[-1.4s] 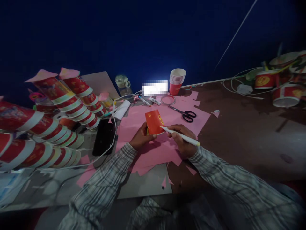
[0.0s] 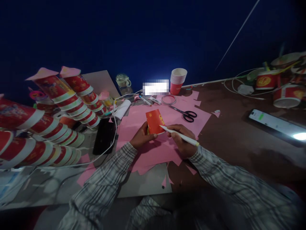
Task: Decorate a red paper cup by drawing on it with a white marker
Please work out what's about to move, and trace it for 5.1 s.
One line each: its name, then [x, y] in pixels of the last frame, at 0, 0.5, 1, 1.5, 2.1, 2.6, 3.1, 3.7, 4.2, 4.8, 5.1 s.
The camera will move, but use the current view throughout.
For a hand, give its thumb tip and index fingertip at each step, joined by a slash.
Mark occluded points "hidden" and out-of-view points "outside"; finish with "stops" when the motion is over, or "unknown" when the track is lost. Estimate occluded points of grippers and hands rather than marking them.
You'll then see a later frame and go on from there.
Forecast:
right hand: [171, 132]/[166, 128] [172, 132]/[167, 130] [175, 129]/[170, 128] stops

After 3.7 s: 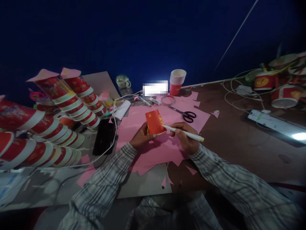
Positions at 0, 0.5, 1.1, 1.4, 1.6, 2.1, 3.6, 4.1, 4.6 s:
white marker with yellow end: [184, 132] [182, 133] [183, 132] [182, 131] [183, 132] [182, 134] hidden [164, 97] [163, 94]

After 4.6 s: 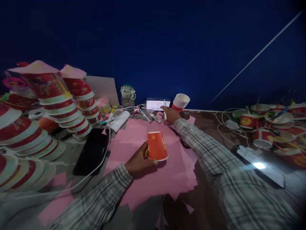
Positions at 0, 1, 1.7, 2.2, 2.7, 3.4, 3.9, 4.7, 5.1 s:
white marker with yellow end: [165, 112] [193, 163] [189, 163] [188, 163] [189, 164] [189, 166] [189, 164] [197, 160] [189, 159]
right hand: [165, 115]/[161, 107] [191, 160]/[179, 151] [182, 159]/[174, 154] [180, 158]/[172, 154] [180, 159]/[172, 155] [181, 162]/[173, 157] [181, 160]/[173, 155] [191, 156]/[183, 146] [180, 153]/[179, 145]

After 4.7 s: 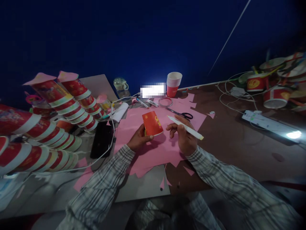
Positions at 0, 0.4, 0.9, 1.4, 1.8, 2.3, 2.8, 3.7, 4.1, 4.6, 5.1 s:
white marker with yellow end: [185, 128] [181, 129] [177, 129] [176, 130] [177, 131] [174, 134] [174, 133] [173, 138] [173, 135] [177, 135] [175, 137]
right hand: [179, 125]/[173, 119] [171, 126]/[170, 119] [168, 128]/[168, 120] [168, 129]/[166, 121] [167, 130]/[166, 121] [165, 133]/[163, 124] [166, 133]/[165, 122] [164, 138]/[160, 128] [165, 136]/[162, 124] [172, 137]/[165, 124] [168, 136]/[163, 126]

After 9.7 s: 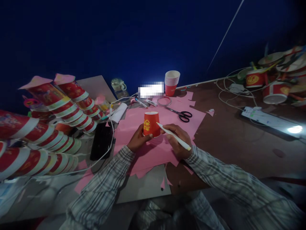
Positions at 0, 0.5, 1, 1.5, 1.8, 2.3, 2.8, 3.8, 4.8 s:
right hand: [167, 134]/[163, 128] [167, 134]/[162, 127] [166, 134]/[162, 127] [168, 134]/[163, 127] [167, 134]/[163, 127] [167, 132]/[163, 126] [167, 132]/[163, 125] [166, 135]/[161, 129] [168, 131]/[166, 123]

